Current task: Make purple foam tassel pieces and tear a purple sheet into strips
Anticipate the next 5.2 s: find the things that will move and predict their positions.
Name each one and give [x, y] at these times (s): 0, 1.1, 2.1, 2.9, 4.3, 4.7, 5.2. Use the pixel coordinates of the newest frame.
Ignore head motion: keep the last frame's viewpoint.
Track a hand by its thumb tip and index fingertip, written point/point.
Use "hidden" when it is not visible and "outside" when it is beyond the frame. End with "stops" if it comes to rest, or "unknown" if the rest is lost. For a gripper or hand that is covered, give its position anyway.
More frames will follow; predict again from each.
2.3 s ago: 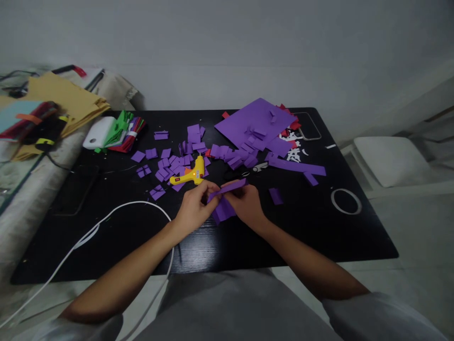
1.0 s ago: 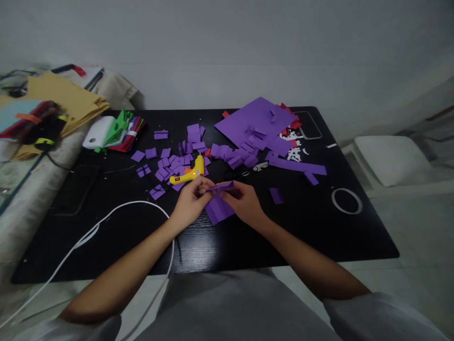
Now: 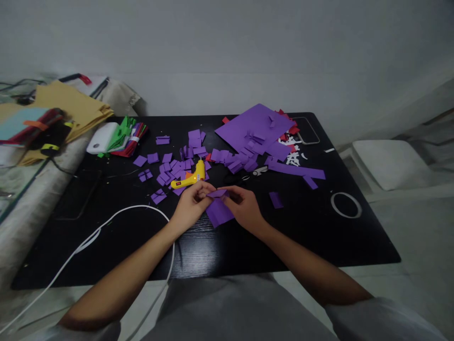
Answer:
folded purple sheet: [219, 206] [223, 205] [225, 205] [224, 204] [224, 197] stops
right hand: [220, 197]/[216, 191] [221, 199]/[220, 192] [222, 197]/[221, 192] [222, 194]/[223, 193] [228, 192]/[231, 182] [226, 193]/[225, 183] [222, 197]/[222, 196]

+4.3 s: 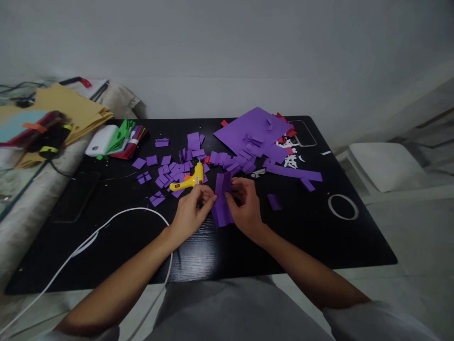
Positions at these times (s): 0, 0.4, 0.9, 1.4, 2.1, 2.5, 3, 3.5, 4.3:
right hand: [227, 194]/[230, 184] [224, 195]/[223, 185] [221, 199]/[221, 198] [219, 200]/[218, 199] [218, 200]/[218, 200] [217, 200]/[218, 201] [220, 199]/[220, 200] [219, 198]/[221, 199] [219, 201]/[218, 203]

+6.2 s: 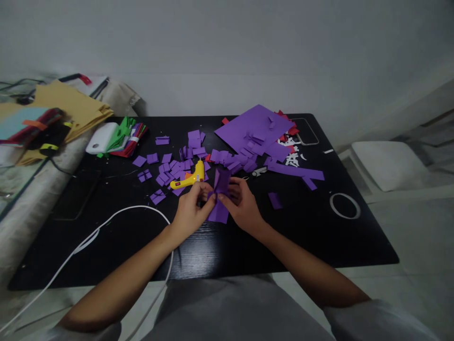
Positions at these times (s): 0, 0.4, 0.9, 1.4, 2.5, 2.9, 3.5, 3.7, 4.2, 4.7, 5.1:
right hand: [218, 197]/[226, 182] [220, 196]/[220, 191] [219, 197]/[219, 192] [217, 198]/[217, 193] [219, 198]/[218, 191] [218, 199]/[220, 193] [219, 197]/[221, 190] [219, 197]/[228, 186] [221, 199]/[221, 195] [222, 198]/[219, 199] [221, 198]/[218, 197]

